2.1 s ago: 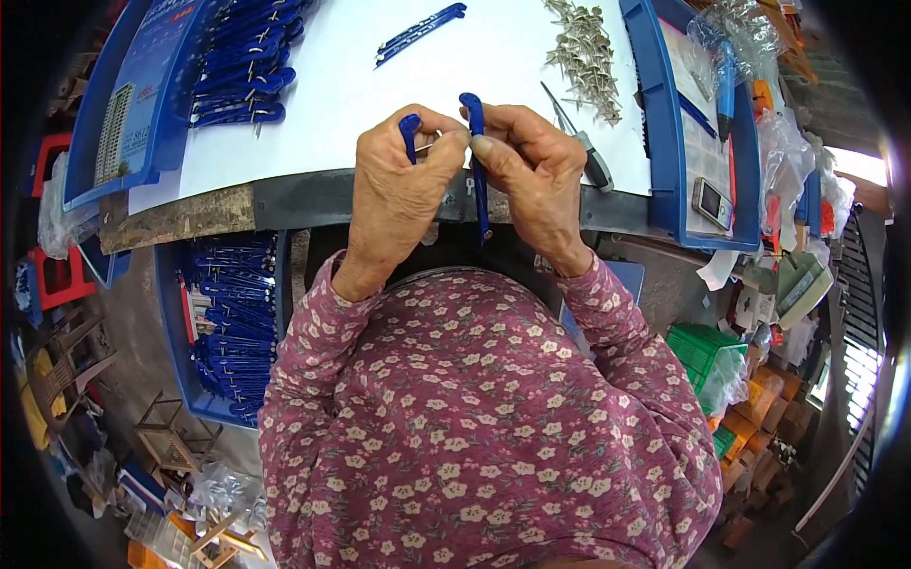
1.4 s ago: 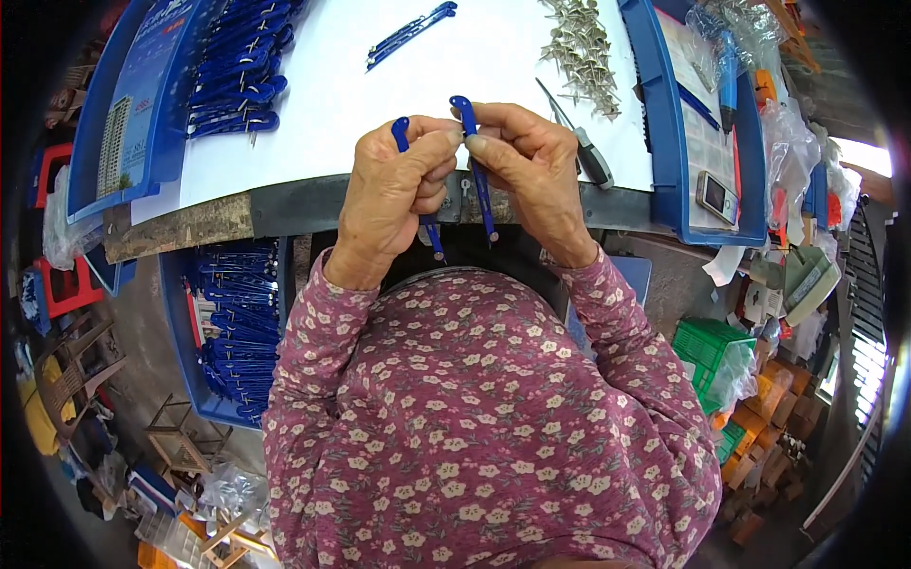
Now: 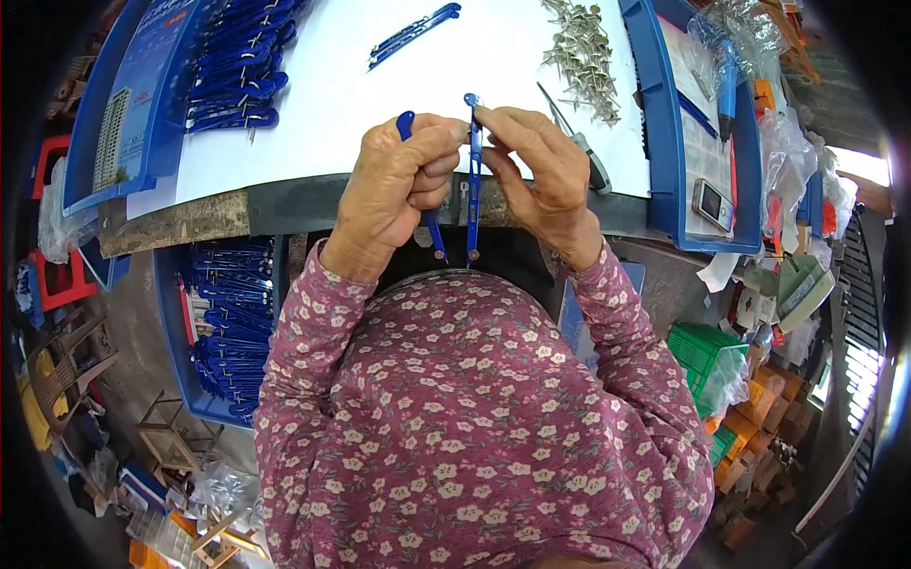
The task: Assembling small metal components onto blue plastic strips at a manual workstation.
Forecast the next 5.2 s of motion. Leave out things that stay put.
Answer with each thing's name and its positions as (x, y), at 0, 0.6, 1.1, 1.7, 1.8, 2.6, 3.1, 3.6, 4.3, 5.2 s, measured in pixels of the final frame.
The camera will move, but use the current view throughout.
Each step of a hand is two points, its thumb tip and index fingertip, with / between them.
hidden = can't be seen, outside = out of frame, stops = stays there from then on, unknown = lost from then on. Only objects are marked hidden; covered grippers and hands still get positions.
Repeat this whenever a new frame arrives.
blue plastic strip with hooked end: (424, 188) (421, 120) (461, 130) (420, 92) (415, 87) (391, 80) (431, 84) (422, 89) (415, 86) (471, 56)
blue plastic strip with hooked end: (474, 178) (527, 128) (476, 79) (481, 90) (484, 94) (476, 110) (510, 36) (489, 72) (481, 107) (507, 73)
thin metal threaded pin with centre wheel: hidden (444, 123) (445, 112) (446, 99) (442, 96) (420, 78) (458, 89) (456, 90) (442, 83) hidden
left hand: (453, 128)/(466, 132) (471, 120)/(467, 128) (475, 122)/(474, 121) (474, 104)/(470, 103) (474, 97)/(467, 97) (445, 71)/(443, 71) (483, 90)/(476, 93) (482, 97)/(477, 95) (469, 79)/(468, 85) (488, 56)/(482, 65)
right hand: (490, 147)/(480, 109) (494, 131)/(483, 108) (495, 97)/(485, 128) (497, 95)/(479, 77) (489, 105)/(476, 84) (491, 109)/(463, 127) (548, 45)/(496, 46) (506, 67)/(481, 53) (484, 95)/(454, 102) (502, 71)/(482, 75)

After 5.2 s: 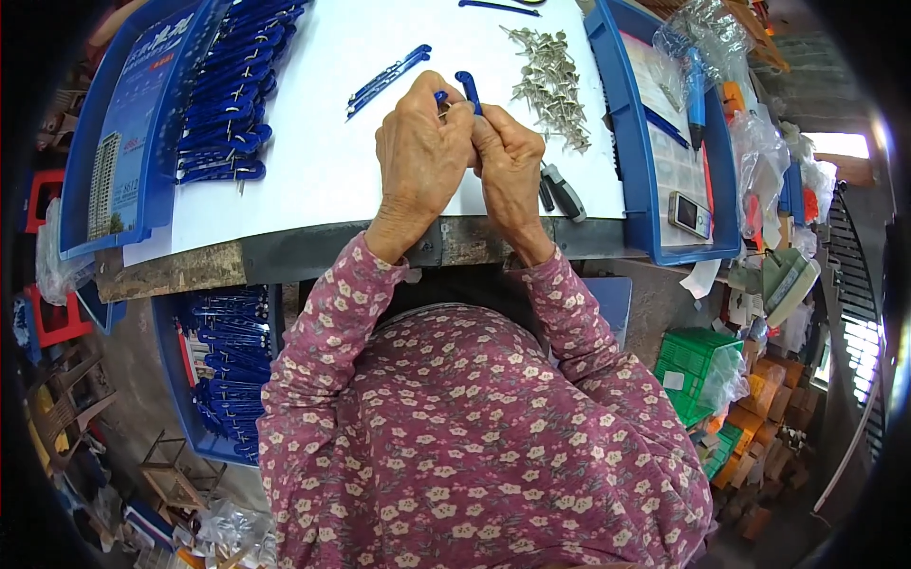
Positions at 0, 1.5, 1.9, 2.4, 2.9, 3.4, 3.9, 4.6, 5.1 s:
blue plastic strip with hooked end: (441, 104) (408, 96) (429, 110) (430, 118) (407, 167) (431, 200) (437, 210) (481, 203) (472, 215)
blue plastic strip with hooked end: (477, 117) (473, 145) (495, 121) (505, 130) (467, 152) (460, 182) (464, 187) (442, 201) (436, 208)
thin metal threaded pin with centre wheel: hidden (437, 99) (459, 116) (463, 126) hidden hidden hidden (464, 161) (458, 169)
left hand: (458, 103)/(452, 111) (463, 105)/(454, 110) (486, 128)/(476, 129) (489, 137)/(482, 136) (439, 119)/(440, 128) (424, 140)/(430, 141) (428, 154)/(426, 161) (466, 176)/(477, 156) (456, 194)/(471, 172)
right hand: (471, 116)/(454, 120) (506, 141)/(465, 166) (520, 126)/(474, 137) (512, 135)/(469, 140) (464, 163)/(454, 170) (446, 191)/(445, 189) (456, 207)/(453, 195) (485, 177)/(465, 195) (482, 186)/(457, 190)

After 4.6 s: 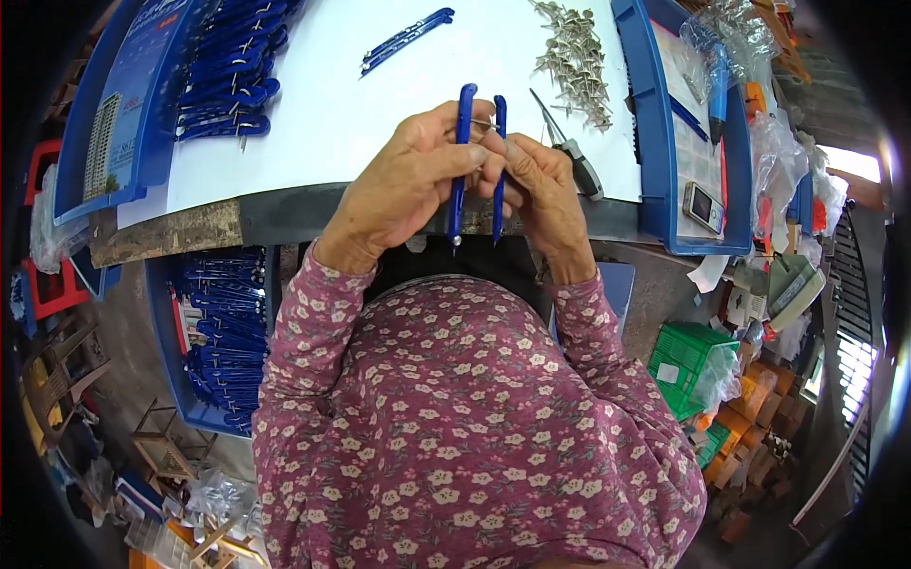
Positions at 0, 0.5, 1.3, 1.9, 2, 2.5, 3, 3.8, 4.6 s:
blue plastic strip with hooked end: (500, 171) (489, 182) (463, 183) (418, 214) (411, 215) (394, 219) (388, 224) (392, 223) (361, 222)
blue plastic strip with hooked end: (460, 164) (452, 171) (421, 151) (392, 170) (389, 173) (390, 177) (380, 186) (385, 189) (353, 188)
thin metal threaded pin with centre wheel: (485, 124) (478, 133) (452, 156) (430, 177) (424, 181) (415, 191) (416, 202) (426, 205) (396, 201)
left hand: (488, 138)/(500, 120) (476, 157)/(492, 137) (441, 207)/(424, 130) (393, 229)/(399, 189) (382, 225)/(384, 205) (367, 224)/(371, 206) (340, 221)/(337, 209) (345, 223)/(348, 203) (312, 222)/(313, 207)
right hand: (506, 143)/(482, 161) (502, 153)/(474, 155) (461, 179)/(448, 181) (436, 199)/(424, 206) (432, 204)/(420, 211) (420, 230)/(419, 151) (428, 234)/(426, 165) (434, 243)/(434, 172) (399, 237)/(400, 168)

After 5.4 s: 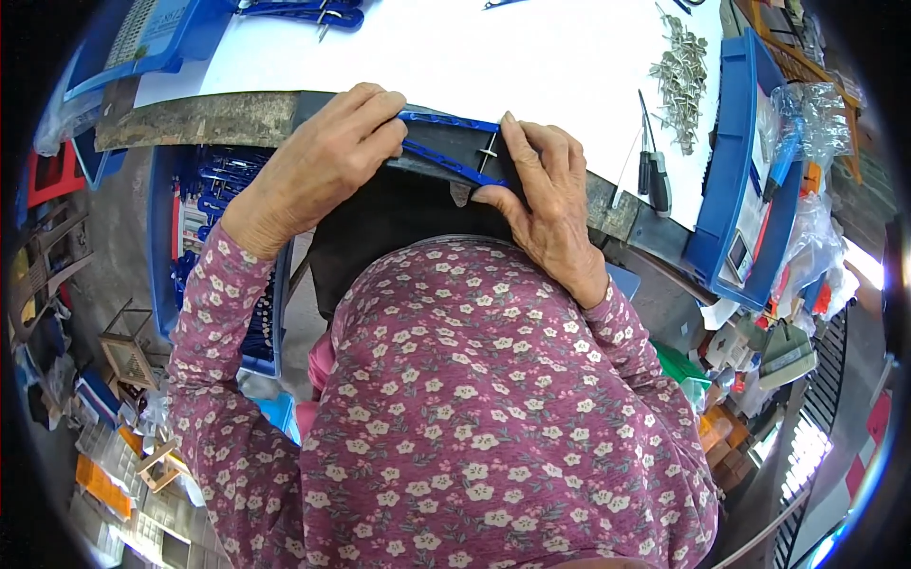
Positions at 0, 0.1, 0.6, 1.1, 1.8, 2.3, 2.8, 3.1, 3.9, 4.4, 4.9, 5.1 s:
blue plastic strip with hooked end: (441, 162) (441, 161) (459, 167) (380, 145) (401, 148) (443, 167) (339, 149) (434, 160) (418, 164) (398, 152) (443, 158) (366, 149)
blue plastic strip with hooked end: (444, 121) (444, 120) (463, 127) (380, 105) (407, 119) (454, 132) (342, 123) (445, 129) (426, 137) (409, 125) (453, 129) (369, 126)
thin metal threaded pin with centre wheel: (487, 152) (487, 152) (502, 158) (426, 128) (466, 146) (491, 160) hidden hidden hidden hidden hidden hidden
left hand: (387, 144)/(393, 129) (385, 144)/(391, 129) (398, 146)/(409, 131) (313, 138)/(321, 125) (337, 154)/(348, 144) (388, 152)/(402, 142) (290, 160)/(298, 149) (379, 146)/(392, 141) (354, 155)/(371, 145) (339, 152)/(348, 142) (383, 150)/(400, 140) (304, 156)/(316, 143)
right hand: (480, 196)/(509, 117) (480, 195)/(509, 117) (495, 198)/(528, 128) (425, 174)/(439, 103) (445, 182)/(456, 119) (481, 196)/(504, 137) (392, 163)/(394, 108) (474, 184)/(493, 131) (454, 185)/(466, 141) (438, 177)/(448, 134) (488, 181)/(497, 137) (414, 168)/(416, 128)

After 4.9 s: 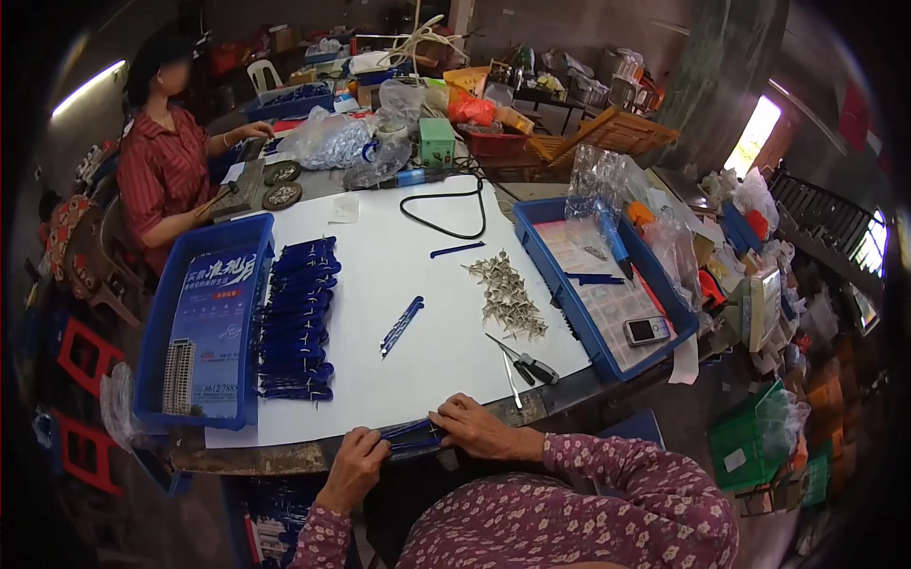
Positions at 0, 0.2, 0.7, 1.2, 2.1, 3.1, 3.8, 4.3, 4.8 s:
blue plastic strip with hooked end: (411, 445) (369, 457) (411, 449) (348, 469) (358, 466) (339, 472) (411, 452) (363, 465) (366, 458)
blue plastic strip with hooked end: (407, 428) (364, 445) (408, 435) (345, 458) (356, 458) (337, 464) (409, 442) (359, 457) (362, 450)
left hand: (379, 455)/(384, 446) (337, 472)/(340, 462) (378, 460)/(381, 450) (321, 478)/(322, 472) (331, 473)/(333, 465) (316, 484)/(318, 471) (378, 463)/(383, 454) (329, 477)/(330, 465) (331, 472)/(333, 460)
right hand: (445, 444)/(430, 419) (401, 458)/(388, 437) (442, 447)/(431, 425) (385, 464)/(369, 443) (393, 462)/(380, 446) (375, 468)/(364, 453) (448, 443)/(432, 429) (392, 460)/(381, 446) (396, 449)/(383, 434)

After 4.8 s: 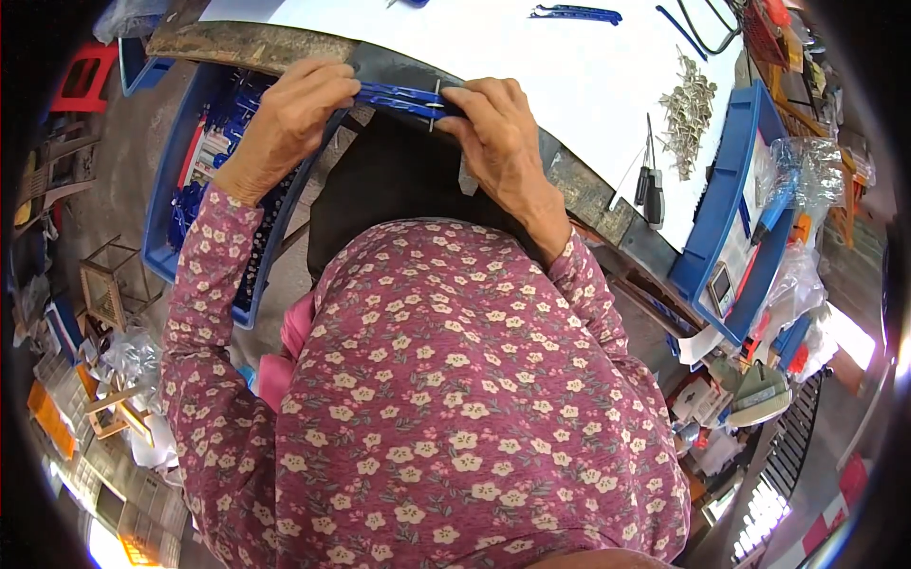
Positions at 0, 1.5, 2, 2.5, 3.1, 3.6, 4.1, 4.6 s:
blue plastic strip with hooked end: (399, 105) (480, 124) (416, 120) (445, 126) (549, 80) stops
blue plastic strip with hooked end: (401, 92) (483, 110) (414, 106) (436, 116) (537, 71) (542, 73) stops
thin metal threaded pin with centre wheel: (434, 105) (510, 130) (449, 107) (460, 98) (565, 47) stops
left hand: (335, 98)/(352, 81) (425, 111)/(436, 98) (359, 128)/(373, 109) (407, 158)/(418, 153) (520, 99)/(529, 106) (527, 94)/(533, 105) stops
right hand: (445, 123)/(449, 91) (523, 146)/(525, 119) (466, 118)/(463, 88) (486, 102)/(486, 68) (558, 66)/(545, 69) (560, 65)/(549, 70) stops

